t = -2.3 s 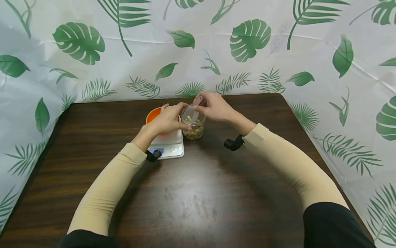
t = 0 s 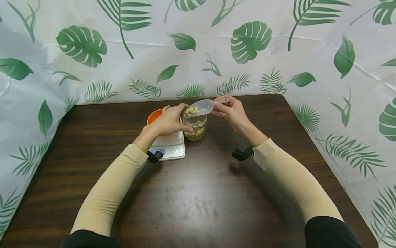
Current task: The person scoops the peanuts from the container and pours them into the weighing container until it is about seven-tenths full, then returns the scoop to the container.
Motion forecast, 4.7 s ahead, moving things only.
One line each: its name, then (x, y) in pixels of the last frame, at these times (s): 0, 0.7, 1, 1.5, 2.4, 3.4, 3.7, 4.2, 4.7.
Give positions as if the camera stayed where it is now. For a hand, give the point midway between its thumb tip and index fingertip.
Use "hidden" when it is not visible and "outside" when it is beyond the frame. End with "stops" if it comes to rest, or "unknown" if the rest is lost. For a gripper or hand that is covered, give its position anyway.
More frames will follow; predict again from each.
translucent plastic scoop: (203, 107) (203, 105) (203, 105) (198, 103) (189, 103) (192, 100) (197, 100) (202, 101) (201, 107)
left hand: (198, 118) (195, 117) (190, 116) (181, 116) (169, 121) (168, 121) (170, 119) (182, 114) (195, 115)
right hand: (221, 102) (221, 100) (222, 99) (216, 98) (206, 97) (209, 93) (214, 92) (217, 93) (213, 100)

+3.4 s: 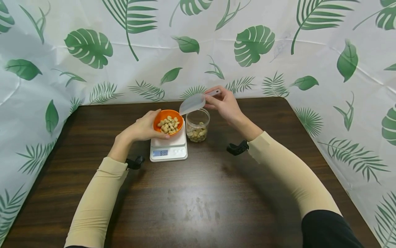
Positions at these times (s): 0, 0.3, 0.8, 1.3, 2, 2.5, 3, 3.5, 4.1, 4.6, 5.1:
translucent plastic scoop: (196, 102) (200, 101) (205, 103) (204, 109) (201, 114) (198, 117) (194, 118) (196, 114) (201, 110) (202, 111) (204, 109)
left hand: (172, 122) (173, 120) (186, 116) (198, 117) (203, 118) stops
right hand: (212, 95) (217, 95) (221, 95) (216, 102) (209, 108) (204, 113) (201, 114) (206, 108) (216, 102) (218, 105) (222, 104)

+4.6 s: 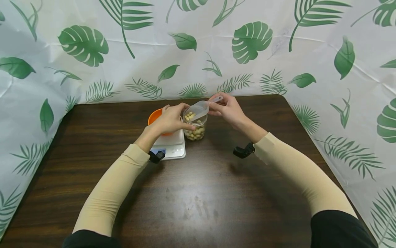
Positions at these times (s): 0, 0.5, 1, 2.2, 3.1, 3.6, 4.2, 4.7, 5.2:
translucent plastic scoop: (200, 109) (202, 107) (204, 103) (189, 101) (190, 101) (199, 101) (203, 106) (199, 112) (196, 116)
left hand: (199, 118) (199, 118) (195, 116) (168, 121) unknown
right hand: (215, 103) (220, 102) (223, 99) (205, 95) (207, 95) (216, 95) (219, 98) (212, 105) (207, 111)

